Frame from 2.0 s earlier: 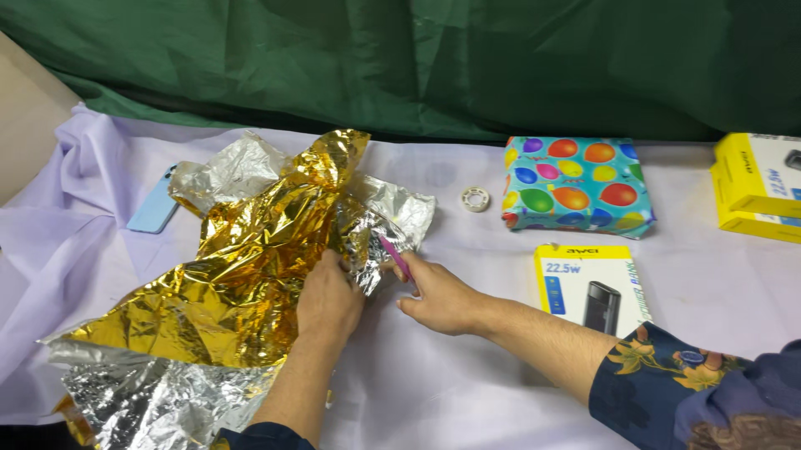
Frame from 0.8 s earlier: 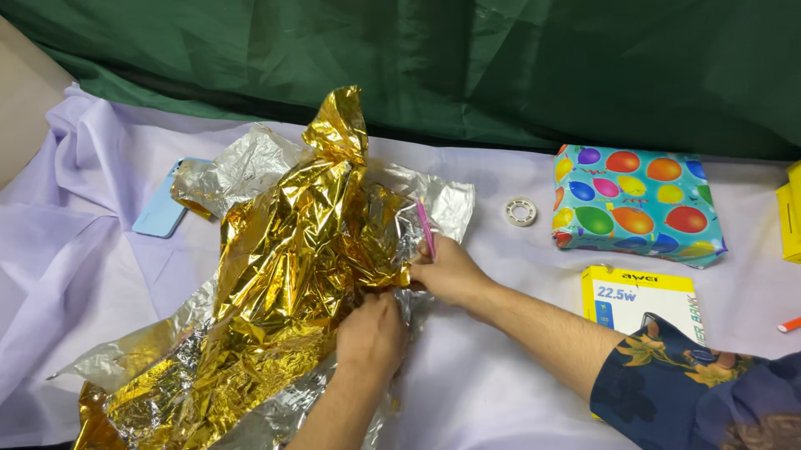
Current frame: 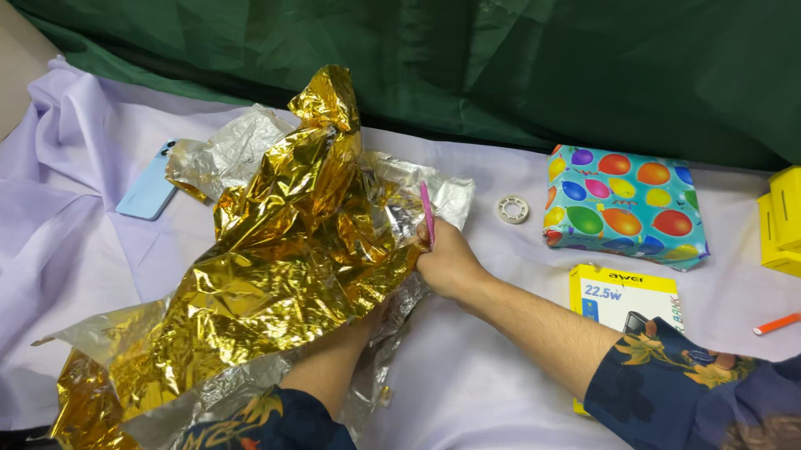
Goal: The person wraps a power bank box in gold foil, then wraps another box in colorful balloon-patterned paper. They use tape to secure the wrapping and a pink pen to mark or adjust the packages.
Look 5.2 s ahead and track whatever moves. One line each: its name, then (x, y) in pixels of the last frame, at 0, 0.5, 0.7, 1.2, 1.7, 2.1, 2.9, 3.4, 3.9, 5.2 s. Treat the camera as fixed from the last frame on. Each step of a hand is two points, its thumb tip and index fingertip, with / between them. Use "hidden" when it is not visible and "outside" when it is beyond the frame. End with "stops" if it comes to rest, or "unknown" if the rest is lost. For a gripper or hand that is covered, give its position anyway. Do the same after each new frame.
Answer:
gold foil sheet with matte silver back: (300, 238) (331, 241) (344, 249) (418, 244) (421, 254) (402, 266) (467, 234) (503, 247) (489, 200) (664, 115)
shiny silver foil sheet with gold back: (150, 387) (138, 362) (127, 348) (174, 278) (188, 261) (167, 280) (229, 274) (258, 278) (206, 303) (325, 245)
pink pen: (428, 216) (530, 172) (581, 170) (754, 187) (745, 232) (675, 218) (435, 246) (428, 243) (559, 148) outside
left hand: (396, 275)/(376, 260) (373, 262)/(355, 253) (372, 255)/(355, 247) (364, 243)/(349, 236) (317, 226)/(306, 224) (261, 243)/(256, 241) (330, 222)/(349, 201) (308, 237)/(335, 227) (245, 224)/(298, 230) (487, 200)/(499, 206)
right hand: (418, 256)/(418, 245) (488, 202)/(498, 200) (537, 201)/(540, 197) (683, 204)/(690, 211) (689, 262)/(699, 248) (643, 256)/(647, 245) (412, 324)/(444, 275) (427, 296)/(436, 278) (486, 195)/(526, 185) outside

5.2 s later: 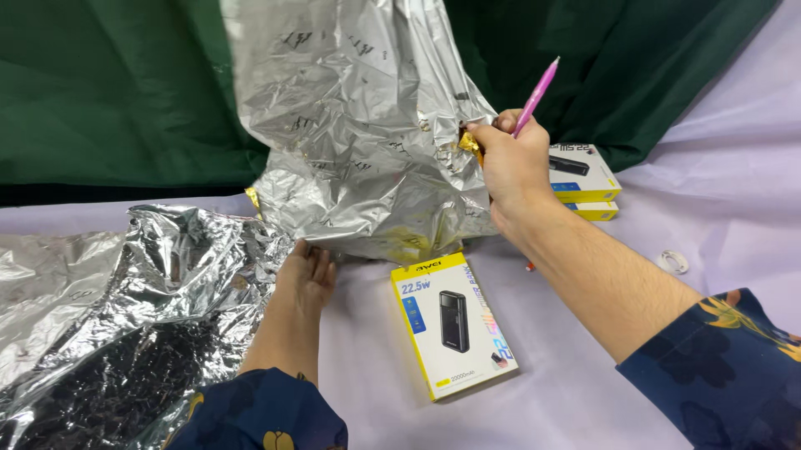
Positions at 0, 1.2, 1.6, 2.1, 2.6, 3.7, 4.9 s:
gold foil sheet with matte silver back: (363, 138) (429, 209) (401, 250) (392, 255) (402, 252) (402, 262) (427, 260)
shiny silver foil sheet with gold back: (125, 344) (90, 330) (156, 345) stops
pink pen: (533, 103) (641, 158) (576, 211) (572, 218) (565, 208) (566, 246) (585, 237)
yellow and white power bank box: (454, 325) (454, 325) (454, 325) (454, 325) (454, 325) (454, 325) (540, 304)
left hand: (299, 239)/(312, 241) (215, 291)/(223, 293) (251, 263)/(255, 256) (264, 268)/(242, 247) (257, 262)/(238, 254) (339, 262)/(314, 245) (421, 402)/(408, 312)
right hand: (473, 126)/(501, 130) (611, 163)/(610, 155) (542, 217)/(542, 214) (533, 226)/(549, 233) (533, 220)/(539, 221) (546, 225)/(538, 231) (540, 253)/(555, 254)

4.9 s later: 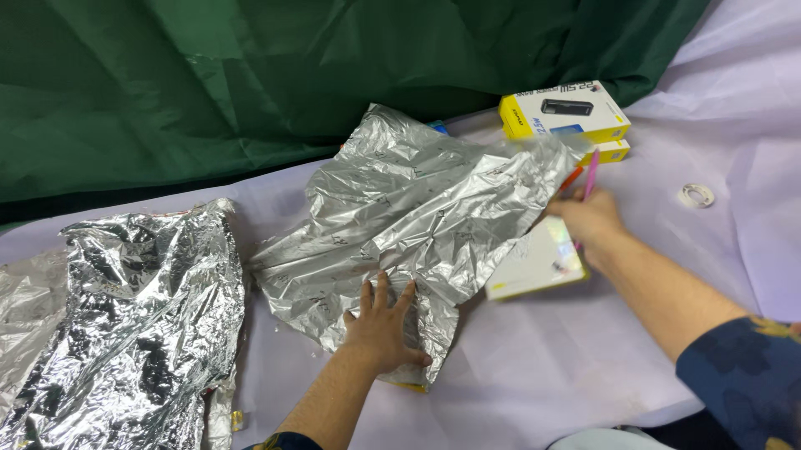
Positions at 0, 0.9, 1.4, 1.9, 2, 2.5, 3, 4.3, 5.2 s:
gold foil sheet with matte silver back: (407, 231) (445, 270) (419, 329) (412, 318) (412, 318) (412, 318) (412, 318) (412, 318) (421, 274)
pink pen: (589, 183) (674, 50) (499, 207) (499, 220) (487, 226) (480, 237) (497, 246) (480, 215) (473, 205)
yellow and white power bank box: (538, 260) (577, 97) (462, 271) (454, 267) (444, 278) (446, 289) stops
left hand: (431, 367)/(410, 281) (451, 370)/(433, 275) (424, 385)/(376, 297) (419, 410)/(366, 307) (415, 399)/(361, 303) (406, 387)/(363, 301) (410, 389)/(369, 305) (386, 258)/(377, 227) (379, 222)/(382, 194)
right hand: (542, 205)/(559, 204) (596, 67)/(636, 63) (468, 235)/(486, 237) (469, 233)/(484, 243) (458, 244)/(476, 251) (472, 254)/(479, 237) (490, 274)/(509, 245) (489, 233)/(490, 228) (486, 224)/(485, 218)

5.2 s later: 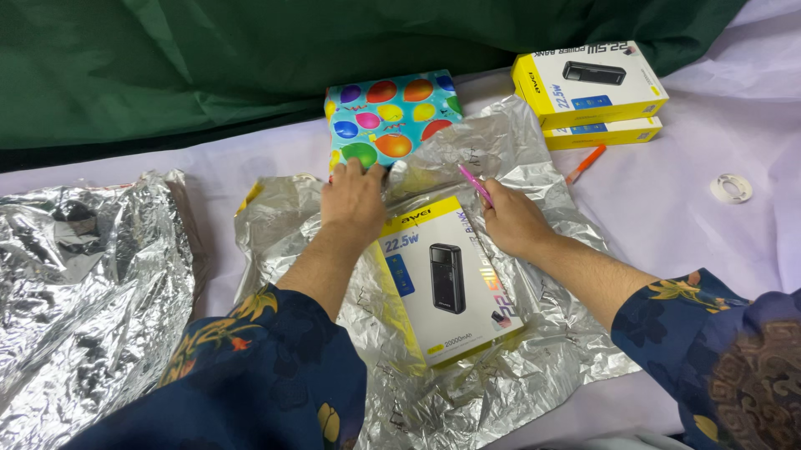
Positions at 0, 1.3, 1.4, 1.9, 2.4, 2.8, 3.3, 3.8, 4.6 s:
gold foil sheet with matte silver back: (413, 281) (422, 275) (420, 271) (425, 304) (382, 348) (391, 341) (392, 329) stops
pink pen: (478, 188) (579, 164) (597, 172) (542, 177) (459, 250) (505, 263) (547, 227) (456, 229) (457, 295)
yellow and white power bank box: (448, 280) (457, 285) (456, 284) (458, 284) (449, 310) stops
left hand: (372, 202)/(377, 170) (460, 300)/(456, 265) (467, 306)/(458, 260) (460, 309)/(447, 262) (415, 235)/(398, 241) (403, 242)/(397, 256) (396, 244)/(395, 246) (383, 241)/(379, 245) (443, 303)/(407, 222)
right hand: (491, 210)/(490, 202) (557, 201)/(577, 188) (571, 214)/(594, 200) (518, 237)/(532, 209) (425, 286)/(434, 270) (470, 265)/(459, 269) (512, 199)/(524, 226) (446, 278)/(447, 226) (444, 342)/(471, 313)

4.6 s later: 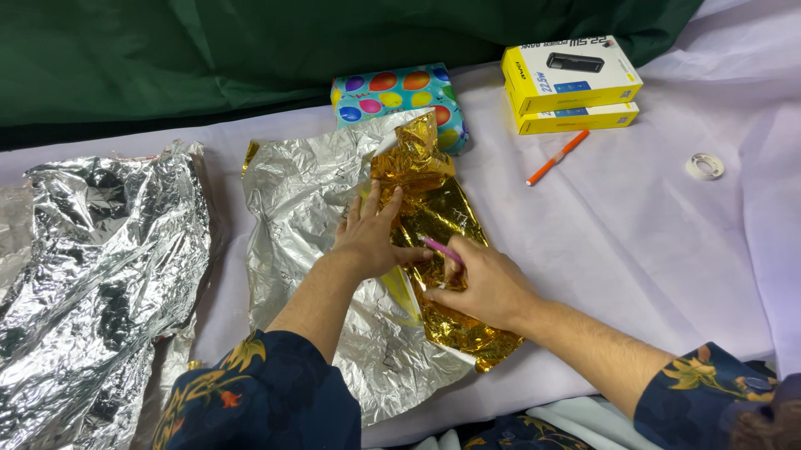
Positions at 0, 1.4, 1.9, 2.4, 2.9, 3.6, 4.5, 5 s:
gold foil sheet with matte silver back: (382, 262) (377, 253) (378, 252) (367, 229) (367, 226) (371, 227) (365, 240) (373, 233)
pink pen: (444, 251) (456, 75) (472, 196) (466, 185) (476, 192) (467, 202) (491, 237) (471, 180)
yellow and white power bank box: (403, 292) (403, 292) (385, 231) (378, 222) (384, 237) hidden hidden (371, 210)
left hand: (431, 261)/(398, 187) (452, 259)/(417, 204) (419, 265)/(371, 228) (429, 269)/(377, 225) (423, 276)/(370, 217) (410, 293)/(374, 219) (396, 274)/(368, 212) (414, 282)/(363, 215)
right hand: (431, 294)/(457, 268) (431, 109)/(452, 111) (445, 241)/(478, 223) (441, 223)/(460, 207) (446, 231)/(474, 215) (443, 258)/(468, 218) (487, 292)/(510, 261) (455, 225)/(489, 217)

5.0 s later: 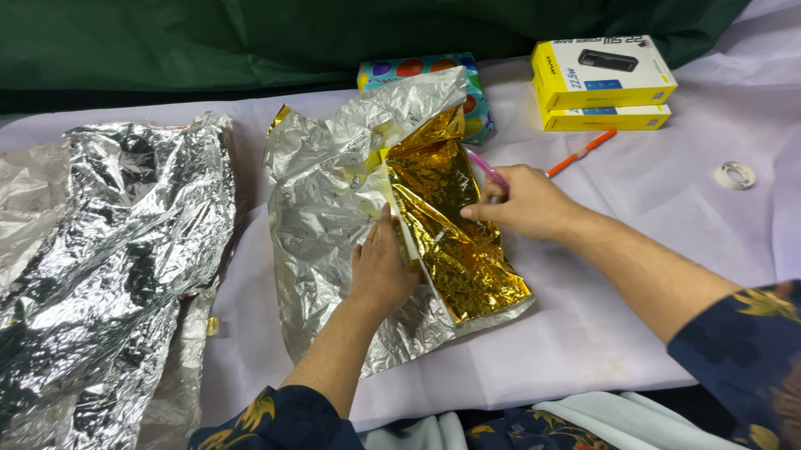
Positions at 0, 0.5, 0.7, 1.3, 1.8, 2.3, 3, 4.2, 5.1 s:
gold foil sheet with matte silver back: (388, 219) (384, 225) (386, 226) (385, 226) (387, 230) (385, 234) (384, 230) (392, 240) (398, 239)
pink pen: (489, 172) (451, 180) (452, 185) (450, 186) (454, 179) (450, 186) (528, 191) (525, 217) hidden
left hand: (425, 270)/(380, 200) (432, 245)/(412, 202) (439, 247)/(411, 206) (439, 251)/(375, 205) (417, 250)/(406, 259) (437, 242)/(390, 207) (434, 244)/(387, 214) (435, 277)/(389, 213) (421, 257)/(390, 218)
right hand: (470, 216)/(505, 211) (444, 226)/(457, 210) (442, 229)/(455, 215) (437, 222)/(457, 212) (440, 219)/(463, 202) (441, 222)/(461, 208) (538, 203)/(542, 179) (473, 68)/(487, 54) (451, 198)/(464, 169)

